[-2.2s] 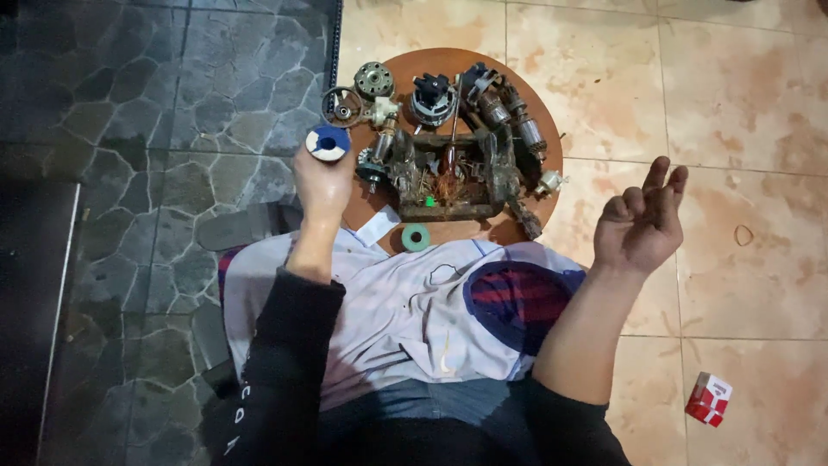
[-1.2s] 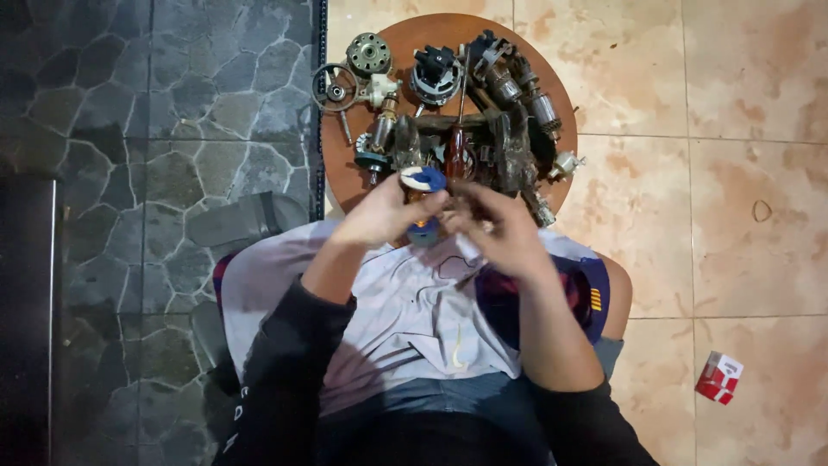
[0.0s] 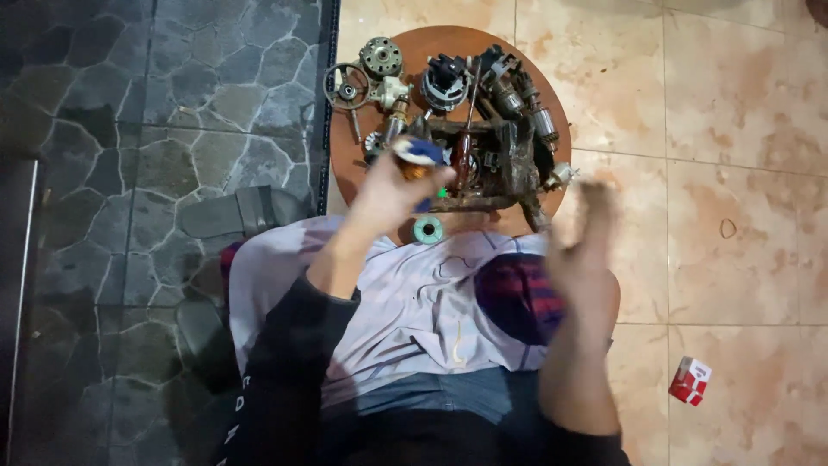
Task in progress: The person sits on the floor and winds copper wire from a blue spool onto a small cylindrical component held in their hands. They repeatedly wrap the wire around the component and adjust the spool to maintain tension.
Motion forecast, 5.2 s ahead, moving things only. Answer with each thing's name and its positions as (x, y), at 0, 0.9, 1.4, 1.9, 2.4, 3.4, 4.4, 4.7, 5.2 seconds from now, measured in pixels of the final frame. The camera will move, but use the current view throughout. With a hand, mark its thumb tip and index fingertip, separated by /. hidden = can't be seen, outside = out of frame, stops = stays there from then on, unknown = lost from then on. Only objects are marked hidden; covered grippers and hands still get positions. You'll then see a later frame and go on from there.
blue spool of copper wire: (415, 168) (462, 262) (458, 204) (455, 249) (456, 273) (339, 189) (443, 230) (449, 186) (448, 249)
left hand: (456, 178)/(435, 157) (466, 271)/(474, 257) (459, 180)/(467, 179) (472, 260)/(464, 254) (480, 275)/(464, 261) (341, 185)/(352, 180) (462, 226)/(465, 217) (441, 162)/(438, 172) (461, 226)/(448, 235)
right hand: (555, 220)/(582, 182) (492, 223)/(488, 230) (482, 231)/(469, 241) (487, 229)/(493, 235) (567, 186)/(573, 215) (701, 196)/(695, 194) (481, 218)/(476, 234) (453, 257)/(447, 268) (489, 218)/(482, 222)

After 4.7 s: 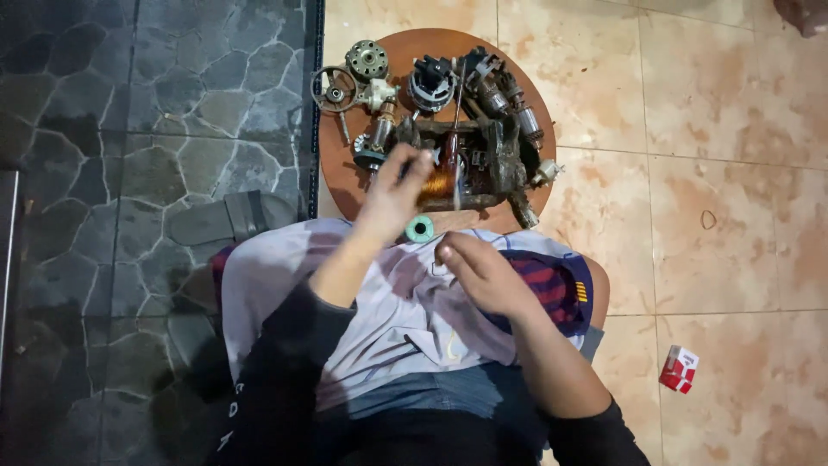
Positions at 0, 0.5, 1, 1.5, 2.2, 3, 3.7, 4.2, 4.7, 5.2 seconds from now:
blue spool of copper wire: (436, 183) (437, 244) (429, 181) (431, 206) (443, 236) (455, 217) (393, 167) (307, 127) (248, 113) (442, 196)
left hand: (427, 159)/(425, 169) (450, 220)/(437, 230) (428, 163)/(408, 176) (443, 181)/(428, 190) (466, 213)/(451, 229) (471, 204)/(473, 217) (420, 162)/(406, 160) (330, 121)/(313, 109) (266, 103)/(250, 100) (468, 199)/(458, 201)
right hand: (443, 252)/(438, 263) (477, 213)/(470, 217) (437, 247)/(436, 253) (441, 248)/(445, 252) (464, 202)/(467, 196) (490, 211)/(496, 203) (518, 219)/(518, 243) (582, 196)/(584, 231) (664, 207)/(666, 248) (461, 228)/(458, 192)

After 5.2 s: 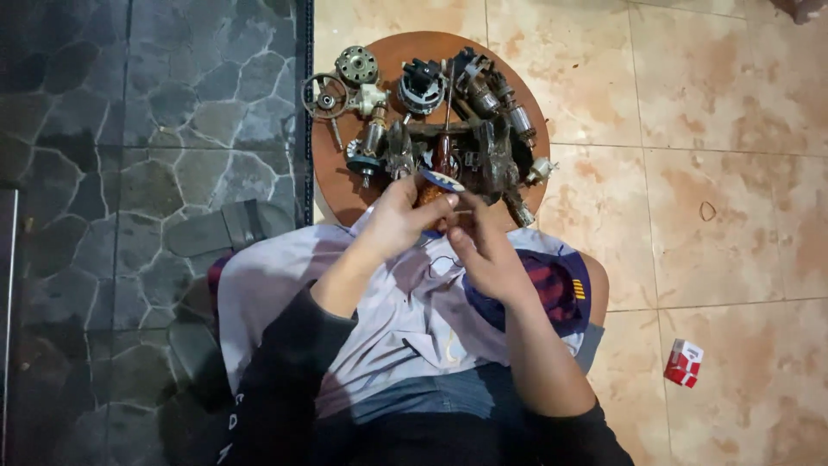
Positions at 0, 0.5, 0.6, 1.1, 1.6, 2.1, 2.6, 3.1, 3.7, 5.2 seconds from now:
blue spool of copper wire: (435, 198) (451, 257) (450, 266) (440, 218) (433, 246) (441, 232) (449, 205) (444, 216) (423, 199) (420, 181)
left hand: (460, 200)/(451, 202) (444, 287)/(456, 249) (447, 289)/(458, 248) (443, 181)/(449, 189) (451, 211)/(435, 229) (453, 246)/(455, 209) (447, 187)/(441, 193) (449, 203)/(461, 197) (428, 185)/(442, 161) (422, 173)/(422, 147)
right hand: (455, 229)/(451, 193) (470, 231)/(465, 241) (475, 213)/(473, 217) (460, 245)/(449, 245) (480, 202)/(468, 205) (454, 214)/(459, 227) (494, 193)/(477, 199) (503, 200)/(488, 188) (458, 210)/(460, 204) (439, 215)/(447, 199)

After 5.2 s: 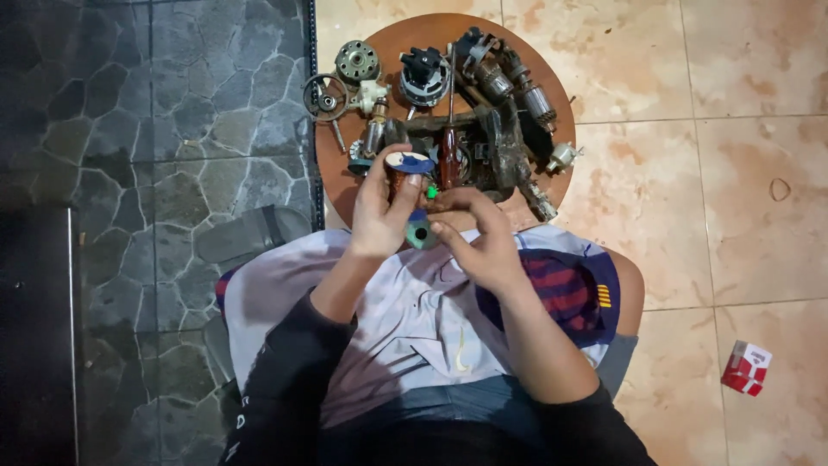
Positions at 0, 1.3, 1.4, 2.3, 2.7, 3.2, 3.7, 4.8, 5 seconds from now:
blue spool of copper wire: (410, 185) (410, 183) (403, 177) (371, 159) (366, 152) (339, 143) (349, 142) (416, 202) (445, 250)
left hand: (412, 176)/(410, 148) (426, 188)/(401, 145) (416, 181)/(393, 141) (386, 159)/(353, 124) (385, 151)/(353, 118) (353, 136)/(322, 110) (363, 134)/(321, 109) (431, 186)/(433, 185) (471, 248)/(469, 242)
right hand: (430, 222)/(438, 204) (451, 220)/(459, 237) (447, 213)/(465, 231) (451, 248)/(457, 248) (520, 236)/(506, 231) (546, 201)/(538, 236) (573, 186)/(580, 228) (462, 196)/(451, 205) (510, 188)/(499, 219)

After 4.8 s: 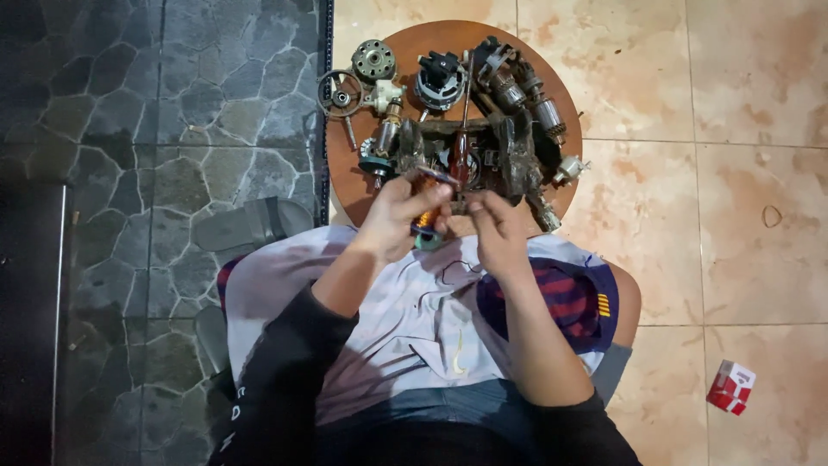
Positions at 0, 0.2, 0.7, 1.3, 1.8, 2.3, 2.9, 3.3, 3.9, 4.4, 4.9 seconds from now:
blue spool of copper wire: (431, 203) (459, 252) (369, 176) (237, 112) (276, 123) (422, 175) (455, 240) (456, 220) (445, 203) (443, 194) (453, 223)
left hand: (447, 188)/(449, 188) (485, 252)/(483, 246) (393, 168)/(377, 155) (258, 94)/(226, 98) (298, 109)/(304, 115) (443, 175)/(432, 159) (456, 259)/(452, 234) (447, 198)/(450, 192) (456, 198)/(437, 204) (418, 168)/(423, 180) (458, 232)/(469, 202)
right hand: (474, 200)/(463, 208) (522, 196)/(508, 225) (585, 182)/(562, 225) (720, 200)/(675, 238) (671, 180)/(659, 216) (481, 212)/(463, 195) (491, 210)/(486, 218) (473, 219)/(468, 218) (468, 223)/(465, 228) (451, 232)/(439, 239) (483, 204)/(480, 210)

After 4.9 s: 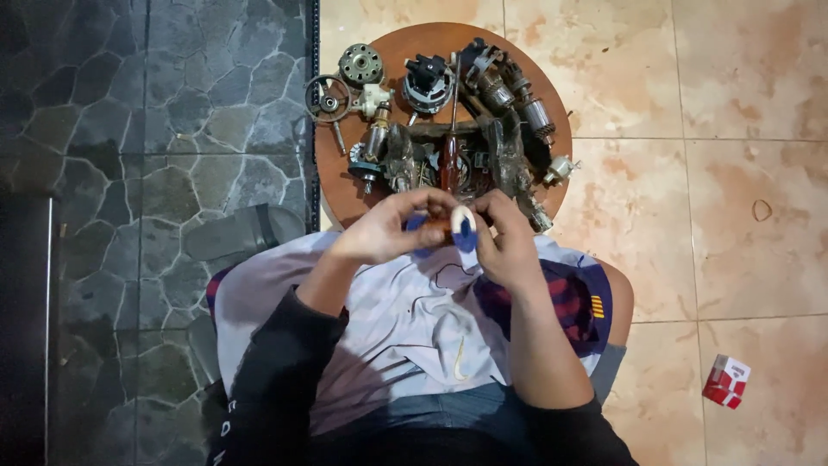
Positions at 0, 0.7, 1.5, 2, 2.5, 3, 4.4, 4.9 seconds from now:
blue spool of copper wire: (442, 229) (405, 194) (396, 190) (419, 208) (421, 213) (422, 213) (416, 209) (413, 204)
left hand: (448, 239)/(459, 208) (422, 202)/(396, 164) (414, 189)/(388, 162) (445, 208)/(418, 176) (436, 209)/(417, 183) (449, 212)/(423, 188) (436, 211)/(414, 187) (437, 203)/(407, 187)
right hand: (472, 208)/(470, 215) (480, 209)/(495, 219) (478, 218)/(477, 194) (438, 220)/(446, 211) (451, 215)/(443, 214) (460, 210)/(458, 210) (476, 205)/(485, 218) (454, 212)/(447, 203)

